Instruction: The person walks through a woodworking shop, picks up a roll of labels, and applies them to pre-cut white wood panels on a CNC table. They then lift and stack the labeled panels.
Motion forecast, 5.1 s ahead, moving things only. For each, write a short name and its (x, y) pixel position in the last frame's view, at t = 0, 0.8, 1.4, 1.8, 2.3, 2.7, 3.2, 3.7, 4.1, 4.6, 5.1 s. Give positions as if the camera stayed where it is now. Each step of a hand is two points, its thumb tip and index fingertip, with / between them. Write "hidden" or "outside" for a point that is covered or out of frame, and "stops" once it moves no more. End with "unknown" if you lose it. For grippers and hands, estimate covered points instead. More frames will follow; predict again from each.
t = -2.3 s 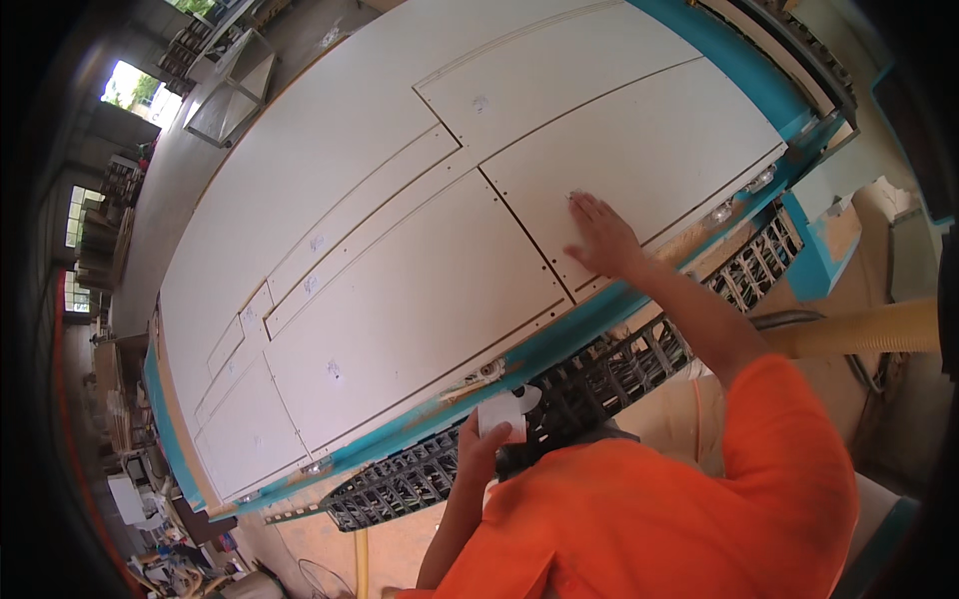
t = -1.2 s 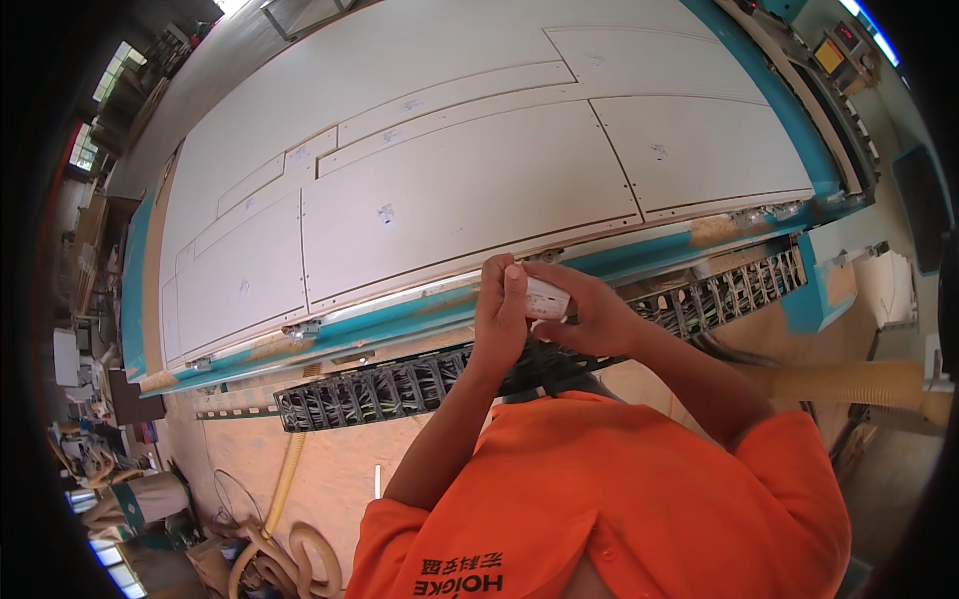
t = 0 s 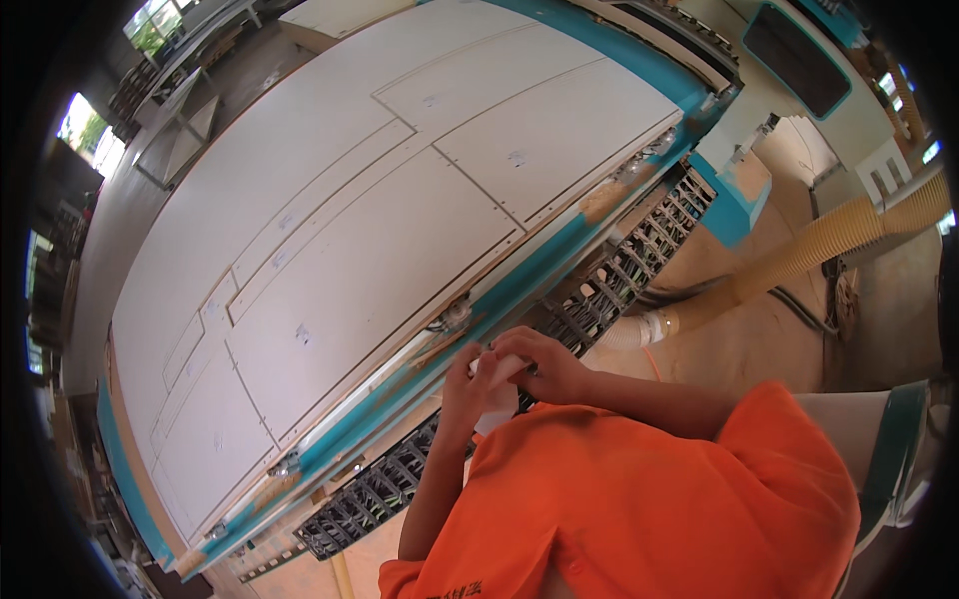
white label strip: (498, 389) (544, 306) (537, 256) (537, 256) (537, 256) (537, 256) (537, 256) (537, 256) (537, 256) hidden hidden
large white grooved panel: (557, 139) (557, 139) (557, 139) (557, 139) (557, 139) (557, 139) (556, 138) (574, 148) (578, 142) (577, 119) (512, 179)
large white grooved panel: (360, 285) (360, 285) (360, 285) (360, 285) (360, 285) (360, 285) (360, 285) (360, 285) (364, 291) (398, 305) (358, 324)
left hand: (488, 357)/(479, 342) (521, 295)/(499, 303) (495, 345)/(478, 352) (493, 358)/(479, 363) (473, 339)/(454, 353) (457, 317)/(452, 328) (474, 337)/(462, 340) (430, 346)/(446, 354) (423, 320)/(434, 325) (472, 322)/(479, 326) (429, 261)/(450, 272)
right hand: (512, 381)/(498, 354) (540, 298)/(527, 280) (632, 181)/(634, 182) (632, 173)/(635, 171) (641, 172)/(643, 168) (578, 197)/(580, 217) (569, 198)/(577, 216) (599, 207)/(594, 215) (598, 197)/(581, 201) (611, 172)/(590, 172) (538, 267)/(521, 277)

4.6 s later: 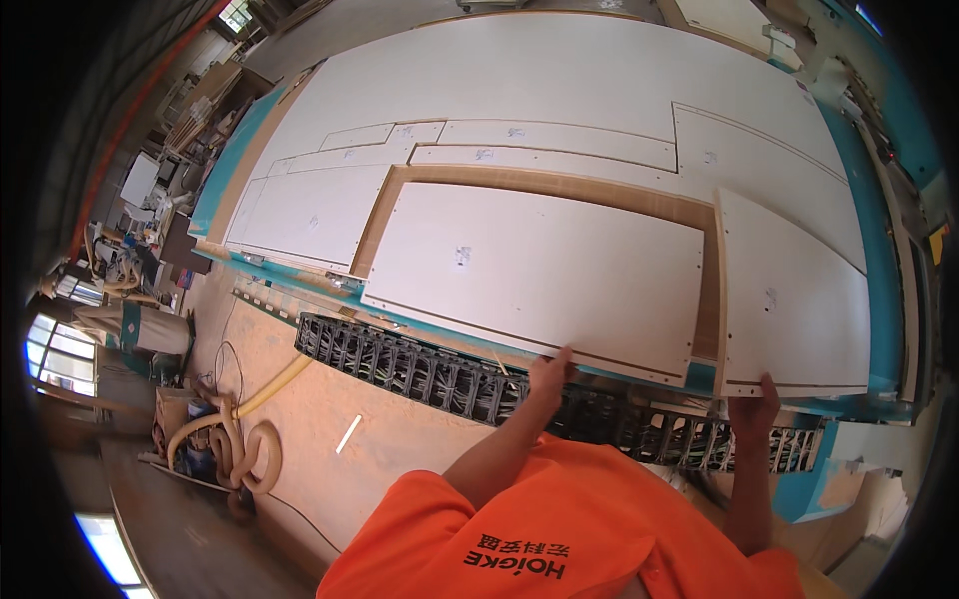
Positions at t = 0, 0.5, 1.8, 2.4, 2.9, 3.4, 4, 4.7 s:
large white grooved panel: (794, 305) (702, 299) (562, 293) (624, 280) (624, 280) (624, 280) (624, 280) hidden
large white grooved panel: (536, 277) (490, 266) hidden hidden hidden hidden hidden hidden
large white grooved panel: (761, 177) (761, 177) (761, 177) (756, 196) (762, 185) (793, 224) (782, 247) (565, 259)
left hand: (567, 348)/(568, 355) (582, 286)/(589, 305) (399, 279)/(369, 260) (660, 207)/(651, 175) (686, 213)/(674, 182) (721, 195)/(700, 183) (705, 163)/(691, 180) (425, 249)/(411, 265)
right hand: (768, 375)/(757, 355) (643, 377)/(627, 367) (739, 287)/(766, 271) (837, 266)/(855, 268) (852, 274)/(863, 278) (855, 364)/(864, 366) (864, 419)/(859, 421) (765, 383)/(778, 371)

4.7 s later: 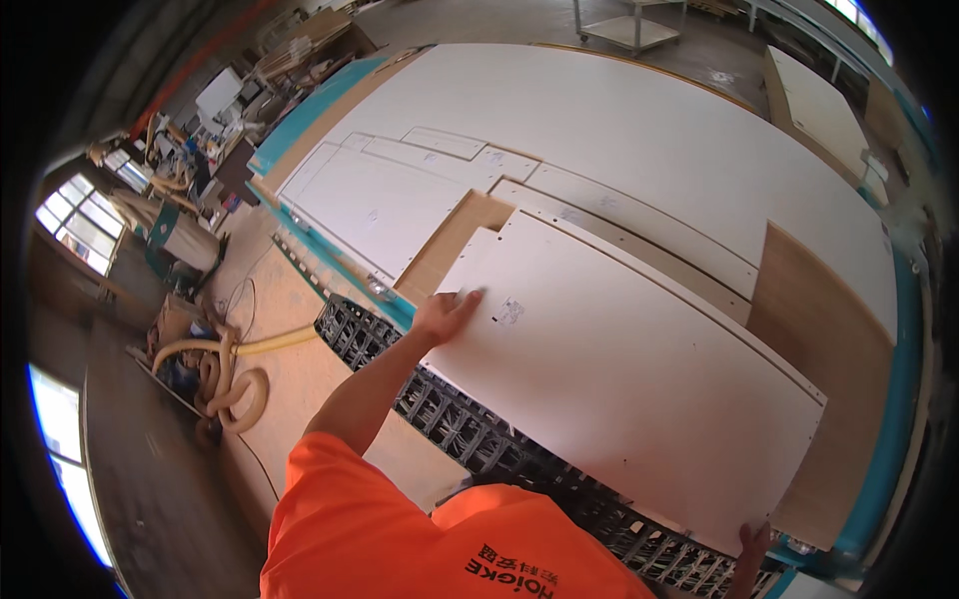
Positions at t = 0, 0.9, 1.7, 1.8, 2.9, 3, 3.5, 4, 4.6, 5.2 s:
large white grooved panel: (622, 374) (566, 350) (566, 350) (566, 350) hidden hidden hidden hidden hidden hidden
large white grooved panel: (375, 207) (363, 218) (439, 293) (454, 300) (596, 375) (592, 368) (618, 370) (561, 347) stops
small white grooved panel: (307, 174) (307, 174) (307, 174) (307, 174) (307, 174) (307, 174) (307, 174) (313, 177) (309, 186) (361, 216)
left hand: (482, 298)/(462, 303) (403, 299)/(399, 301) (335, 269)/(323, 265) (342, 269)/(334, 272) (451, 319)/(440, 302) (447, 317)/(443, 305) (410, 278)/(412, 266) (308, 208)/(302, 223) (294, 223)/(297, 224) (297, 247)/(312, 243)
right hand: (748, 524)/(764, 515) (410, 357)/(428, 337) (580, 370)/(587, 376) (588, 379)/(593, 385) (753, 467)/(758, 469) (749, 463)/(756, 464) (763, 426)/(788, 424) (557, 435)/(589, 405) (490, 382)/(513, 357) (701, 480)/(727, 483)

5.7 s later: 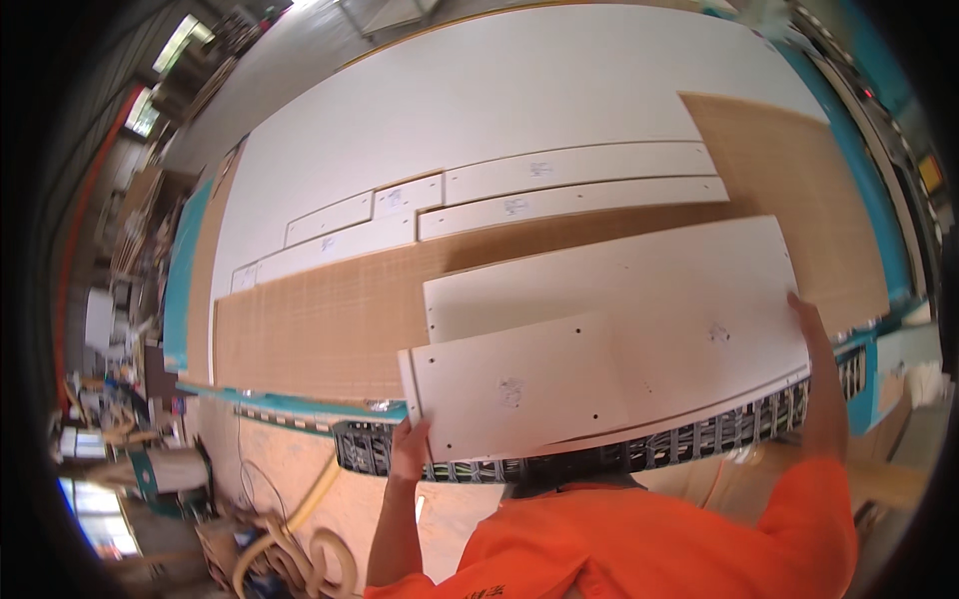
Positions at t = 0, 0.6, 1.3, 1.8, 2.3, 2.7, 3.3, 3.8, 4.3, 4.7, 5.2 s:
large white grooved panel: (637, 322) (626, 351) (630, 384) (466, 466) (304, 480) (262, 472) (212, 462) (185, 425) (180, 402) (171, 375) (159, 333)
small white grooved panel: (512, 389) (527, 412) (523, 432) (414, 533) (291, 571) (244, 552) (197, 516) (170, 476) (163, 408) (153, 361) (152, 313)
left hand: (429, 425)/(431, 407) (456, 420)/(462, 412) (447, 392)/(473, 387) (364, 508)/(384, 485) (280, 572)/(287, 548) (260, 572)/(266, 560) (207, 534)/(213, 524) (170, 490)/(173, 479) (146, 403)/(152, 397) (135, 345)/(142, 340) (141, 294)/(145, 294)
right hand: (790, 294)/(786, 302) (795, 340)/(778, 345) (793, 348)/(767, 350) (741, 400)/(715, 385) (370, 437)/(374, 418) (241, 379)/(248, 382) (188, 393)/(196, 391) (164, 388)/(171, 382) (177, 431)/(183, 422) (164, 426)/(170, 418) (158, 393)/(166, 387)

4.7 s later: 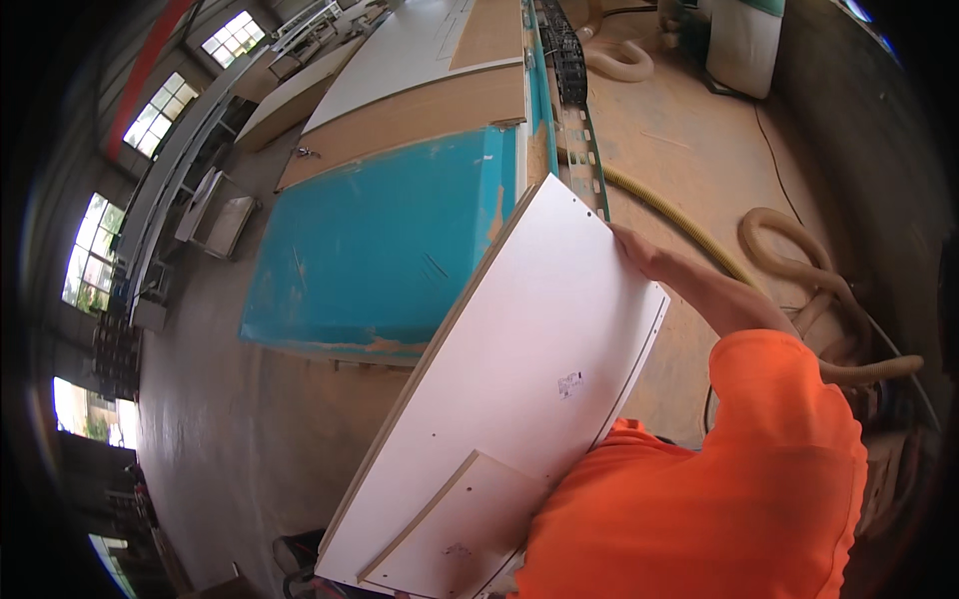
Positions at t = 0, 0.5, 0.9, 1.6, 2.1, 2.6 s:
large white grooved panel: (502, 382) (377, 435) (333, 399) (256, 341) (240, 287) (255, 229)
small white grooved panel: (457, 536) (345, 509) (317, 463) (245, 382) (231, 323) (238, 245)
left hand: (383, 564)/(386, 542) (291, 530)/(301, 516) (267, 478)/(277, 469) (212, 386)/(223, 383) (205, 323)/(214, 322) (221, 237)/(232, 238)
right hand: (609, 236)/(589, 246) (532, 301)/(523, 302) (482, 305)/(478, 302) (337, 304)/(345, 298) (291, 259)/(304, 256) (292, 247)/(308, 241)

